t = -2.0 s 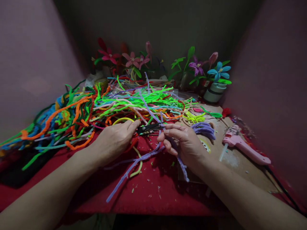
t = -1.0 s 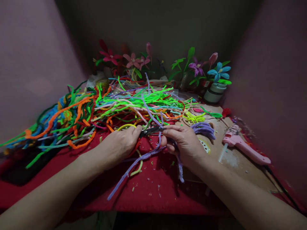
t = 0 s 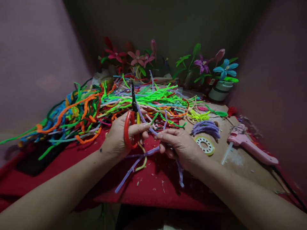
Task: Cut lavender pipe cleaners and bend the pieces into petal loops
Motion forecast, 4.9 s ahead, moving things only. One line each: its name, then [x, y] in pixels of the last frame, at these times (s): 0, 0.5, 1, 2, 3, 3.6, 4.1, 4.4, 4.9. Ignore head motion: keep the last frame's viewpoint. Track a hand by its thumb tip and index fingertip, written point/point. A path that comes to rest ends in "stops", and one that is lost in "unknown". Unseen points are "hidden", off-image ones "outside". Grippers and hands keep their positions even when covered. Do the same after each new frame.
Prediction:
red-handled scissors: [133, 115] [129, 114] [129, 111] [123, 129] stops
lavender pipe cleaner: [156, 134] [154, 135] [162, 127] [157, 134] [157, 136] [156, 135] [158, 137] [157, 136] [155, 137]
left hand: [153, 124]/[148, 113] [145, 125]/[144, 112] [136, 119]/[133, 114] [157, 132]/[154, 140] [158, 136]/[158, 138] [155, 137]/[156, 131] [158, 138]/[157, 137] [158, 134]/[156, 140] [148, 122]/[143, 130]
right hand: [157, 135]/[159, 141] [155, 137]/[159, 140] [162, 128]/[164, 131] [158, 136]/[164, 144] [159, 137]/[162, 146] [158, 134]/[159, 142] [160, 140]/[162, 145] [158, 137]/[163, 144] [155, 139]/[154, 145]

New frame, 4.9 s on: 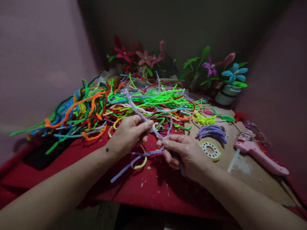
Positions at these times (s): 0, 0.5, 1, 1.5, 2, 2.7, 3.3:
red-handled scissors: [132, 128] [132, 128] [132, 128] [136, 123] [140, 125] [147, 128] [148, 128]
lavender pipe cleaner: [162, 139] [162, 138] [163, 127] [165, 121] [172, 121] stops
left hand: [155, 123]/[150, 130] [145, 112]/[142, 117] [140, 108]/[139, 116] [129, 125]/[131, 121] unknown
right hand: [163, 140]/[161, 147] [164, 140]/[160, 138] [168, 134]/[168, 136] [172, 129]/[170, 131] [176, 126]/[178, 130] [175, 126]/[175, 130] [176, 124]/[175, 128]

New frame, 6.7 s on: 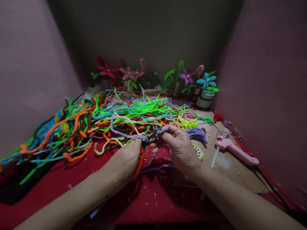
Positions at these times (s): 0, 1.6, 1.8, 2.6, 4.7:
red-handled scissors: [143, 146] hidden [142, 147] [141, 148] [130, 153]
right hand: [160, 134]/[159, 134] [160, 133]/[161, 136] [159, 135]/[159, 138] [158, 133]/[158, 137] [166, 126]/[167, 128]

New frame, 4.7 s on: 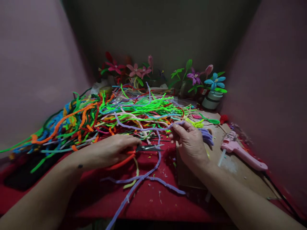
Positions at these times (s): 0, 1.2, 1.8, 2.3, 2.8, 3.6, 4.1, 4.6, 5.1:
red-handled scissors: [137, 149] [149, 153] [149, 153] [149, 153] [149, 153] [135, 152] [127, 142] [132, 139] [133, 139]
lavender pipe cleaner: [156, 129] [156, 140] [154, 145] [152, 148] [154, 145] [161, 133] [162, 129] [158, 133] [154, 135]
left hand: [135, 151]/[141, 148] [152, 143]/[152, 143] [147, 145]/[149, 149] [152, 148]/[146, 154] [135, 121]/[135, 123] [122, 149]/[128, 149] [117, 144]/[119, 144] [121, 138]/[127, 138] [122, 136]/[125, 138]
right hand: [173, 124]/[174, 127] [158, 140]/[159, 143] [157, 148]/[152, 149] [156, 150]/[153, 153] [161, 155]/[159, 154] [160, 141]/[161, 139] [161, 137]/[161, 136] [160, 140]/[158, 135] [158, 146]/[158, 138]

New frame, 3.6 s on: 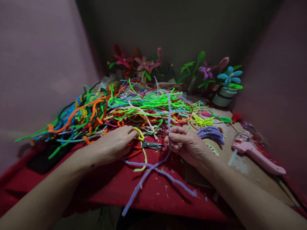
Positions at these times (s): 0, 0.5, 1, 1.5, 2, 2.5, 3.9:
red-handled scissors: [142, 146] [134, 136] [139, 133] [140, 133] [142, 134] stops
lavender pipe cleaner: [169, 128] [171, 125] [166, 129] [163, 130] [165, 131] stops
left hand: [129, 142]/[135, 142] [125, 137]/[127, 137] [129, 131]/[134, 132] [129, 129]/[133, 132] [130, 132]/[133, 135] [130, 134]/[132, 137] [130, 135]/[132, 139]
right hand: [168, 136]/[169, 134] [170, 133]/[169, 132] [169, 135]/[166, 130] [167, 141]/[166, 133] [166, 143]/[169, 137] [170, 141]/[170, 134] [170, 135]/[169, 133]

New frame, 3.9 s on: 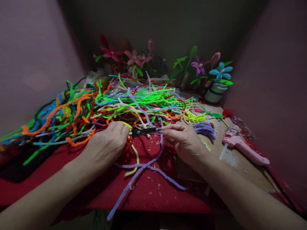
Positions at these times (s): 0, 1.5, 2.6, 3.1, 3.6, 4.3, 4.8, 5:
red-handled scissors: [133, 134] [128, 136] [104, 142] stops
lavender pipe cleaner: [157, 129] [158, 126] [153, 119] [151, 114] [164, 126] [161, 133] stops
left hand: [120, 134]/[123, 138] [128, 132]/[128, 131] [119, 93]/[122, 93] [136, 103]/[138, 104] [158, 121]/[163, 125] [158, 122]/[163, 123] [156, 120]/[160, 126] [154, 117]/[155, 121]
right hand: [162, 133]/[161, 131] [162, 131]/[160, 128] [166, 126]/[166, 135] [165, 123]/[155, 124] [172, 118]/[169, 121] [164, 125]/[158, 125] [163, 119]/[158, 120] [162, 121]/[158, 125]

